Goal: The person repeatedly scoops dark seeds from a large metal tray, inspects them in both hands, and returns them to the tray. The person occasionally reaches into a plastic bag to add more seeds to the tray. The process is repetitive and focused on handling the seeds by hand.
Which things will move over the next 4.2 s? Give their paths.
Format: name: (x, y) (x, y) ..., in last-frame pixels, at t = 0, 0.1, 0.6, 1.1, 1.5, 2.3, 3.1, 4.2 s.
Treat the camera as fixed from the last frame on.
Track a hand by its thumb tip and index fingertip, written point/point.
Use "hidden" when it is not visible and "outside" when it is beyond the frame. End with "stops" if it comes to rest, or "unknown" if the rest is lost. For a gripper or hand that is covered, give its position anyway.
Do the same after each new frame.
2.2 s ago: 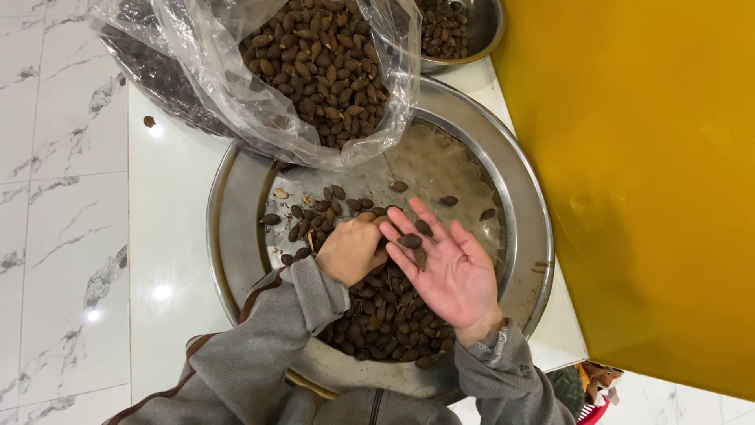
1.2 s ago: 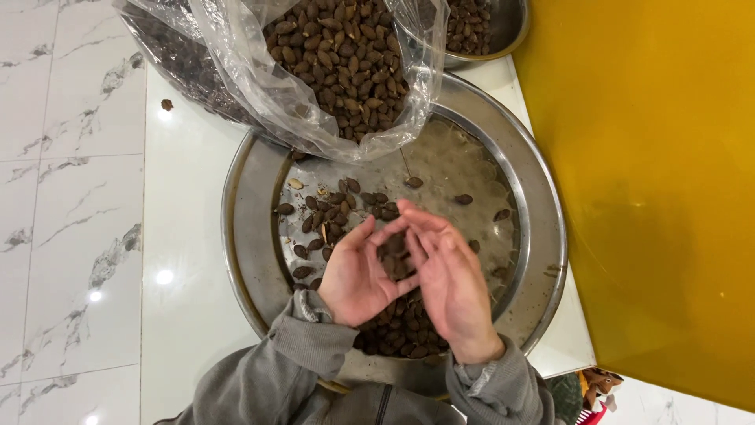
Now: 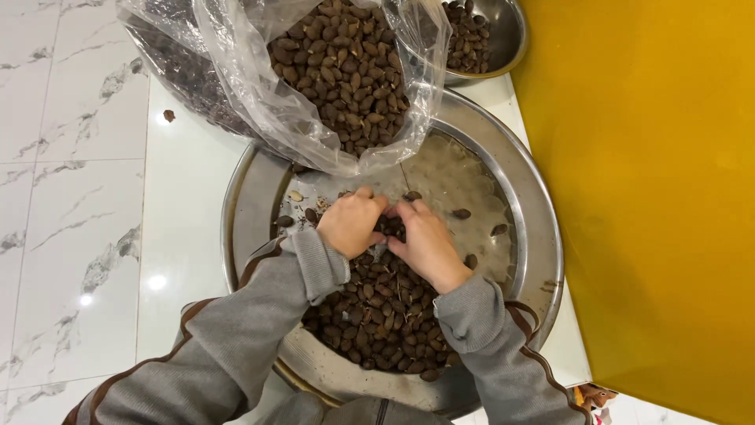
handful of dark brown seeds: (389, 226) (391, 229) (408, 245) (415, 254) (416, 260) (386, 270) (394, 264) (408, 285)
left hand: (383, 240)/(380, 211) (384, 238)/(384, 212) (380, 225)/(392, 222) (386, 232)/(411, 227) (389, 242)/(411, 233) (386, 236)/(404, 240) (387, 231)/(420, 212) (414, 252)/(428, 264)
right hand: (389, 243)/(390, 217) (393, 247)/(393, 221) (422, 246)/(423, 228) (447, 240)/(443, 223) (484, 229)/(451, 219) (473, 254)/(406, 223) (406, 277)/(419, 261) (430, 268)/(430, 259)

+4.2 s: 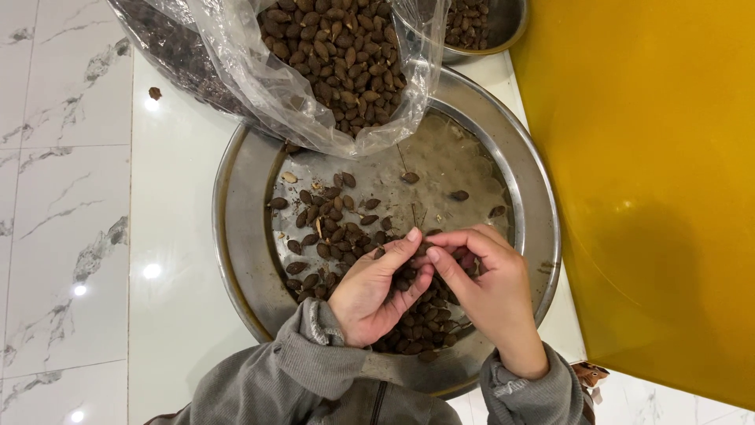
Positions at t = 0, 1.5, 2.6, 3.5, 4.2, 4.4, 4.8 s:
handful of dark brown seeds: (407, 267) (309, 13) hidden hidden hidden hidden hidden
handful of dark brown seeds: hidden hidden (389, 202) (376, 224) (408, 239) (425, 240) (407, 251)
left hand: (413, 234)/(427, 245) outside/(293, 1) (360, 219)/(360, 203) (371, 207)/(386, 210) (390, 219)/(403, 223) (413, 238)/(415, 233) (336, 190)/(403, 186)
right hand: (430, 249)/(430, 239) (483, 199)/(484, 179) (421, 195)/(405, 179) (429, 221)/(418, 209) (436, 230)/(423, 233) (447, 229)/(427, 224) (434, 230)/(426, 237)

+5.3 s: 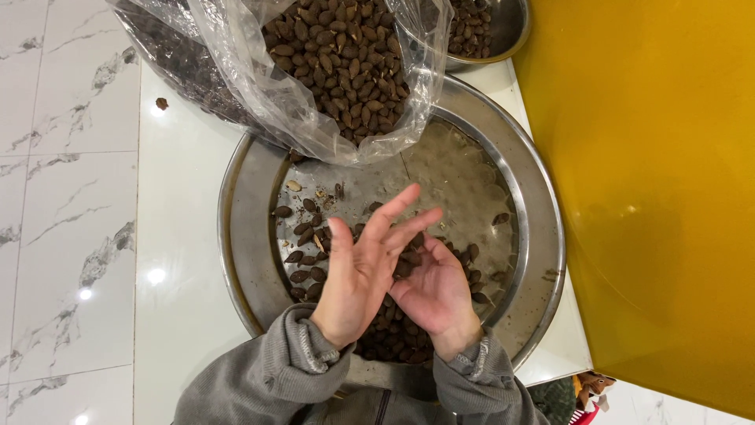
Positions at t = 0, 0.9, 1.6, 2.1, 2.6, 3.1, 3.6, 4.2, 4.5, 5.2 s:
handful of dark brown seeds: hidden hidden (360, 285) (358, 268) (376, 263) (373, 264) (377, 271) (378, 265) (379, 263) (395, 274)
left hand: (334, 222)/(417, 190) (299, 265)/(305, 238) (347, 319)/(352, 272) (361, 279)/(364, 252) (364, 241)/(396, 236) (363, 246)/(390, 234) (364, 246)/(396, 232) (352, 248)/(384, 222) (335, 247)/(377, 224) (335, 253)/(385, 235)
right hand: (427, 237)/(417, 229) (412, 139)/(395, 119) (375, 299)/(364, 274) (371, 290)/(366, 266) (418, 264)/(405, 251) (423, 274)/(417, 241) (422, 272)/(416, 243) (430, 257)/(419, 252) (420, 260)/(414, 258) (428, 253)/(414, 258)

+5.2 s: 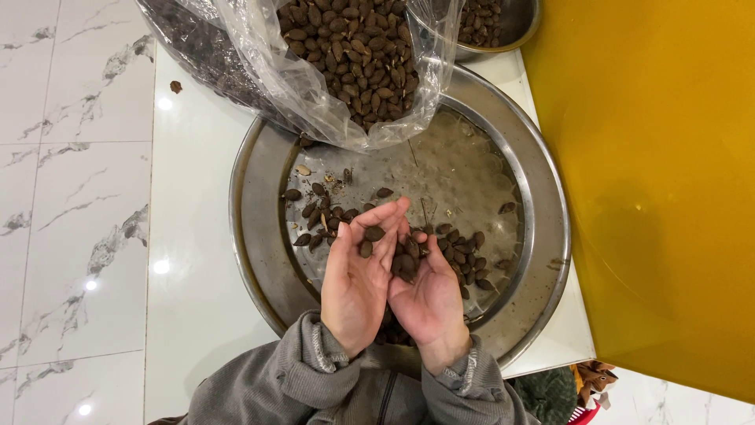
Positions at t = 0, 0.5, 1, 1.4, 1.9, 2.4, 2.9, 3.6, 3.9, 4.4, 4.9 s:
handful of dark brown seeds: (401, 254) (403, 254) (393, 248) (382, 242) (387, 164) hidden hidden hidden hidden hidden hidden
single dark seed: hidden hidden hidden hidden (432, 172) (451, 162) hidden hidden hidden hidden hidden
small bunch of dark seeds: hidden hidden hidden hidden hidden hidden hidden hidden hidden (323, 258) (338, 231)
small bunch of dark seeds: hidden hidden hidden hidden hidden hidden hidden hidden (450, 254) (463, 238) (429, 224)
left hand: (344, 228)/(393, 211) (374, 245)/(390, 214) (348, 232)/(367, 214) (373, 219)/(385, 207) (377, 137)/(396, 125) (349, 8)/(300, 9) (348, 16)/outside (380, 269)/(387, 236) (376, 279)/(384, 242) (340, 265)/(344, 259) (349, 236)/(349, 226)
right hand: (434, 237)/(420, 241) (425, 238)/(417, 233) (408, 241)/(414, 220) (372, 239)/(385, 210) (437, 180)/(445, 148) (460, 168)/(460, 140) (526, 6)/outside (439, 276)/(435, 255) (441, 270)/(437, 250) (442, 246)/(447, 222) (414, 232)/(416, 213)

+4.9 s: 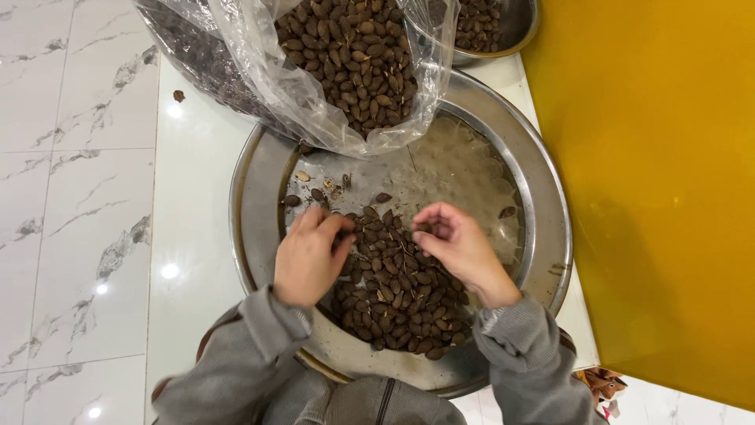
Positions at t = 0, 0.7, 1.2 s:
small bunch of dark seeds: (339, 236) (290, 210) (288, 204)
small bunch of dark seeds: (429, 229) (376, 215) (364, 170)
left hand: (349, 241)/(350, 232) (300, 216)/(299, 195) (291, 214)/(290, 197)
right hand: (414, 238)/(416, 219) (366, 222)/(366, 214) (344, 175)/(346, 168)

